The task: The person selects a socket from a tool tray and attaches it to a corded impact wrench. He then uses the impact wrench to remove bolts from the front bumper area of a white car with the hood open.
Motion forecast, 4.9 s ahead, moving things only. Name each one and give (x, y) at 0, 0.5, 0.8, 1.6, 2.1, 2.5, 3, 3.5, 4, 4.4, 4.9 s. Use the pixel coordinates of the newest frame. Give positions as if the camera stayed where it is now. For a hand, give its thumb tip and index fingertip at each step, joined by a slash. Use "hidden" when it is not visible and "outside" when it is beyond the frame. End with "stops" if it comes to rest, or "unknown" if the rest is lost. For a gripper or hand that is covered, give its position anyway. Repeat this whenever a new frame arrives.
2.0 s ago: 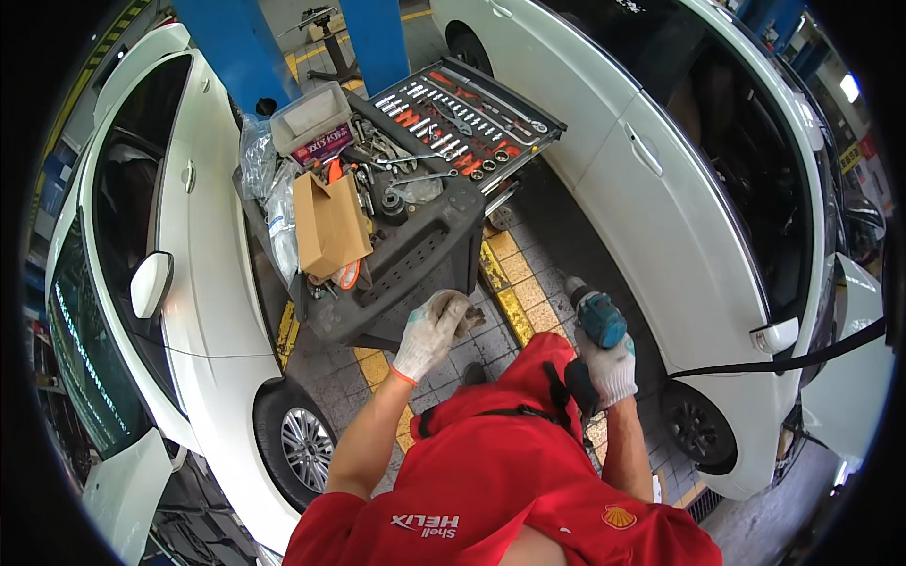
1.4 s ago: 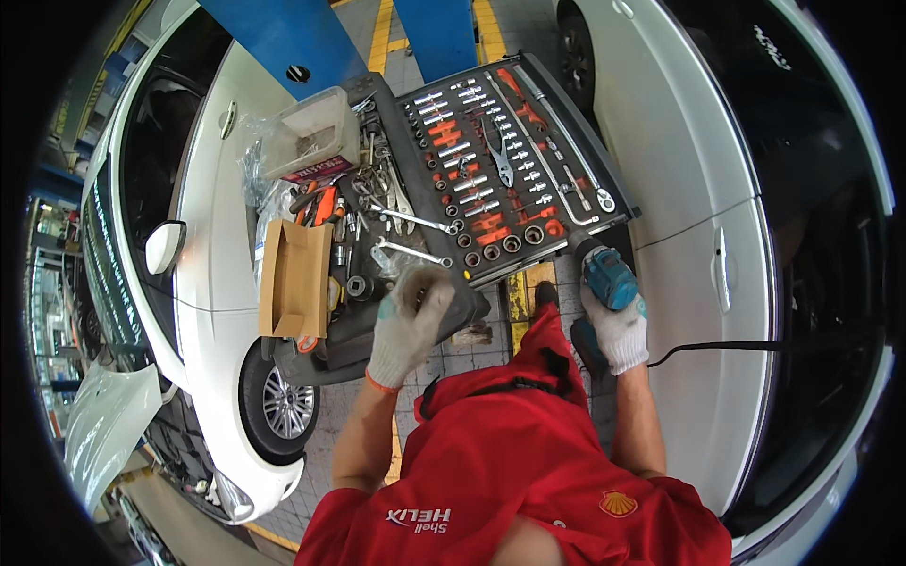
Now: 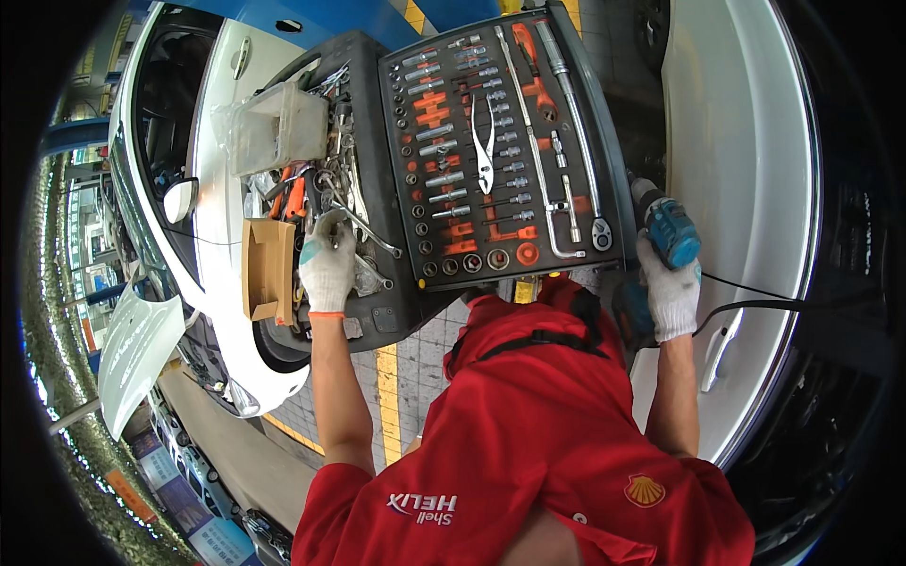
blue impact driver: (668, 231) (651, 223) (652, 228) (648, 227) (640, 224) (642, 223) (604, 225) (589, 232) (589, 222) (578, 227) (529, 268)
drawer with large sockets, ratchet and pliers: (498, 147) (498, 147) (498, 147) (498, 147) (498, 147) (498, 147) (474, 145) (419, 159) hidden hidden hidden
drawer with wrenches: hidden hidden hidden hidden hidden hidden hidden (502, 160) (502, 160) (485, 170) (448, 168)
long chrome socket: hidden hidden hidden hidden hidden (439, 148) (476, 221) hidden hidden hidden hidden
left hand: (347, 228)/(336, 212) (430, 146)/(418, 153) (447, 157)/(422, 162) (451, 158)/(430, 168) (446, 163)/(433, 163) (449, 167)/(436, 169) (457, 190)/(489, 197) (514, 229)/(518, 230) (456, 230)/(422, 234) (459, 238)/(439, 248) (448, 244)/(452, 252)
right hand: (644, 237)/(649, 234) (633, 234)/(643, 224) (634, 238)/(647, 225) (631, 237)/(644, 223) (624, 237)/(641, 222) (627, 237)/(646, 219) (599, 247)/(616, 221) (581, 249)/(589, 223) (584, 240)/(597, 218) (573, 246)/(585, 232) (533, 286)/(536, 262)

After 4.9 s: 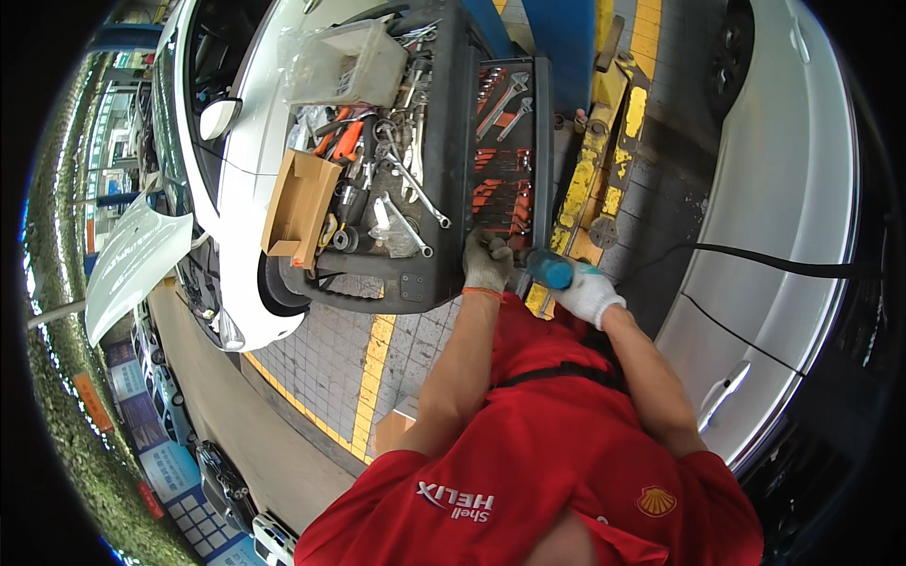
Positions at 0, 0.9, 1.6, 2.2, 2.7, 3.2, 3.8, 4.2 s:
blue impact driver: (551, 269) (628, 233) (635, 223) (667, 213) (675, 216) (670, 220) stops
drawer with small bits and hex keys: hidden (499, 157) (534, 153) (562, 153) stops
left hand: (477, 227)/(480, 235) (591, 262)/(596, 249) (604, 276)/(595, 257) (507, 222)/(549, 231) (526, 238)/(549, 224) (531, 172)/(541, 178) (485, 94)/(480, 96) (491, 101)/(480, 100)
right hand: (550, 287)/(558, 265) (611, 250)/(621, 241) (607, 238)/(651, 217) (640, 223)/(691, 213) (646, 223)/(697, 219) (644, 225)/(692, 221) stops

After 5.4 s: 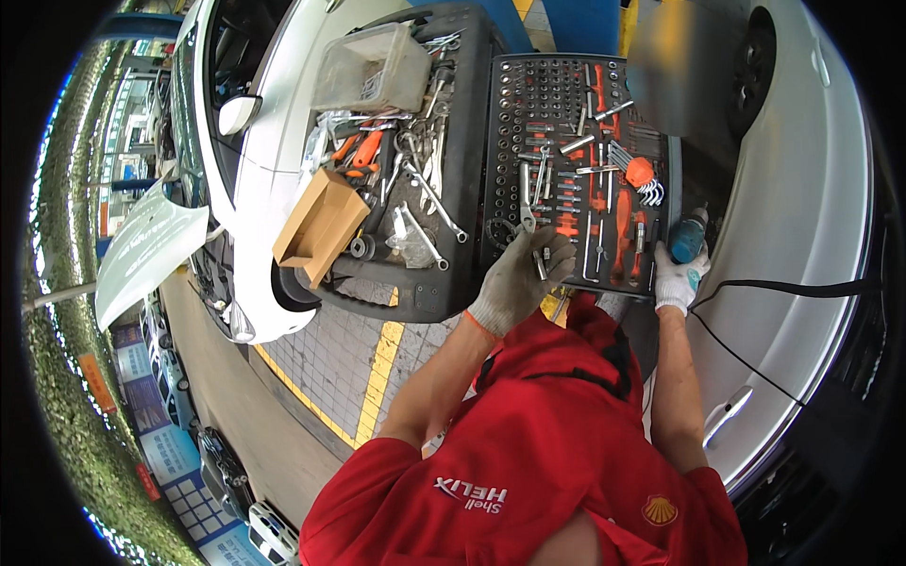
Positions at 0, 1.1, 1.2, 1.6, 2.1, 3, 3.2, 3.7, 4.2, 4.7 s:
long chrome socket: (539, 266) (530, 287) (525, 276) hidden hidden hidden hidden hidden hidden hidden
short chrome socket: (546, 253) (529, 265) (533, 264) (546, 258) hidden hidden hidden (538, 120) hidden hidden
left hand: (522, 227)/(556, 233) (515, 258)/(537, 233) (528, 266)/(538, 236) (547, 260)/(555, 245) (565, 226)/(574, 233) (566, 216)/(571, 210) (567, 193)/(567, 186) (537, 123)/(533, 119) (546, 66)/(543, 66) (552, 63)/(552, 64)

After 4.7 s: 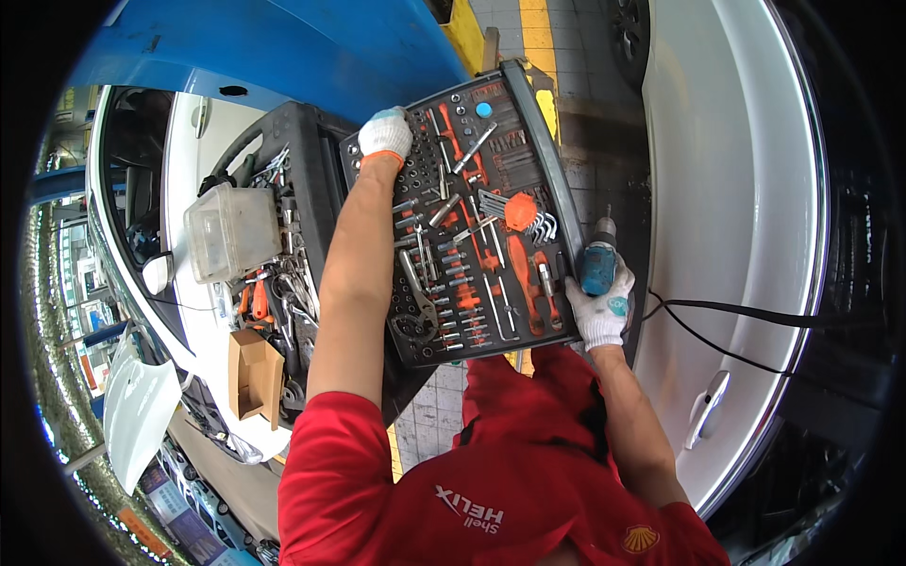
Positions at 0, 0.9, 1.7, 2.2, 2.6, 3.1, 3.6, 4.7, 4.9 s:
blue impact driver: (597, 267) (599, 259) (602, 252) (601, 249) (603, 253) (602, 261) (601, 262) (601, 246) (605, 246)
left hand: (401, 118)/(404, 117) (335, 168)/(397, 154) (463, 309)/(461, 296) (493, 315)/(478, 289) (513, 321)/(481, 286) (473, 248)/(460, 235) (417, 150)/(419, 154) (424, 363)/(416, 348) (452, 361)/(420, 354)

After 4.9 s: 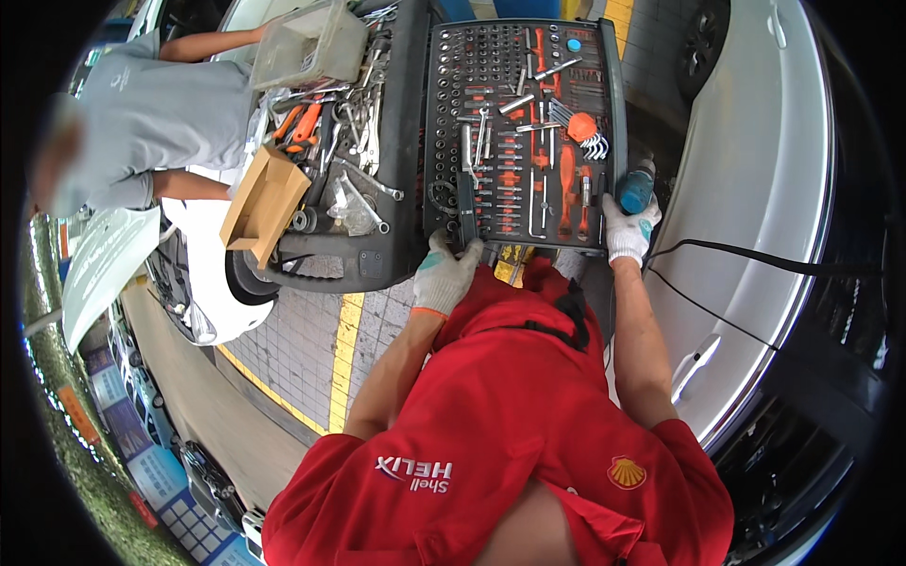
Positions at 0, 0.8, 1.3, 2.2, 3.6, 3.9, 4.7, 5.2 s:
black plastic housing: (466, 212) (500, 196) (474, 202) (376, 158) (324, 228) (337, 226) (367, 214) (317, 241)
left hand: (474, 243)/(438, 234) (481, 242)/(452, 209) (431, 244)/(385, 210) (420, 225)/(386, 205) (277, 289)/(379, 270) (306, 303)/(404, 250) (411, 285)/(427, 234) (320, 300)/(367, 215)

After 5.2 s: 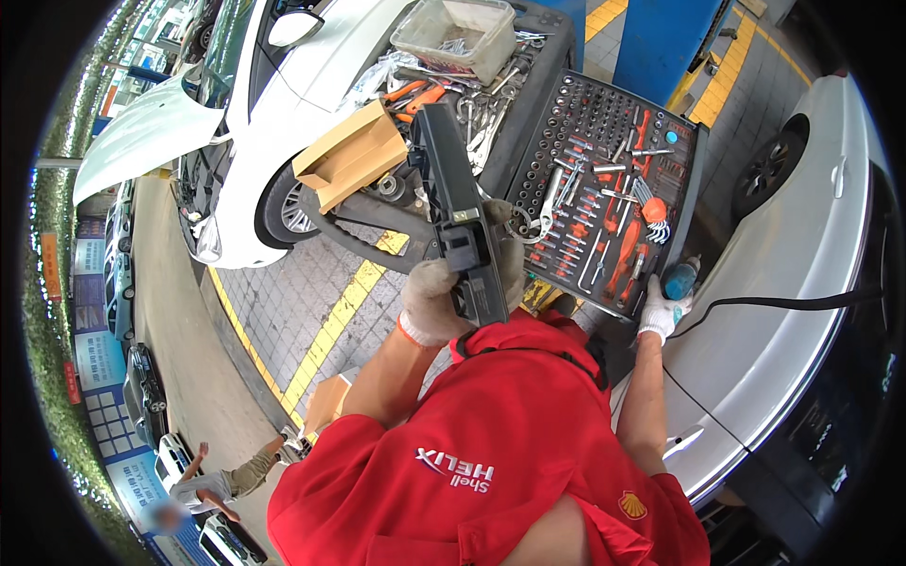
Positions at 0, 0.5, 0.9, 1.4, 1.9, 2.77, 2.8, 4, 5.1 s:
black plastic housing: (460, 212) (447, 239) (475, 224) (511, 198) (526, 189) (530, 196) (531, 195) (534, 192) (269, 143)
left hand: (445, 266)/(509, 211) (472, 290)/(507, 232) (521, 291)/(526, 217) (563, 282)/(588, 260) (569, 268)/(594, 251) (557, 261)/(586, 221) (552, 259)/(580, 215) (571, 270)/(585, 216) (355, 181)/(434, 148)
right hand: (653, 276)/(691, 288) (654, 276)/(691, 287) (655, 274)/(691, 285) (654, 273)/(694, 288) (655, 274)/(693, 290) (654, 276)/(693, 289) (654, 276)/(692, 288) (654, 273)/(693, 288) (659, 276)/(680, 273)

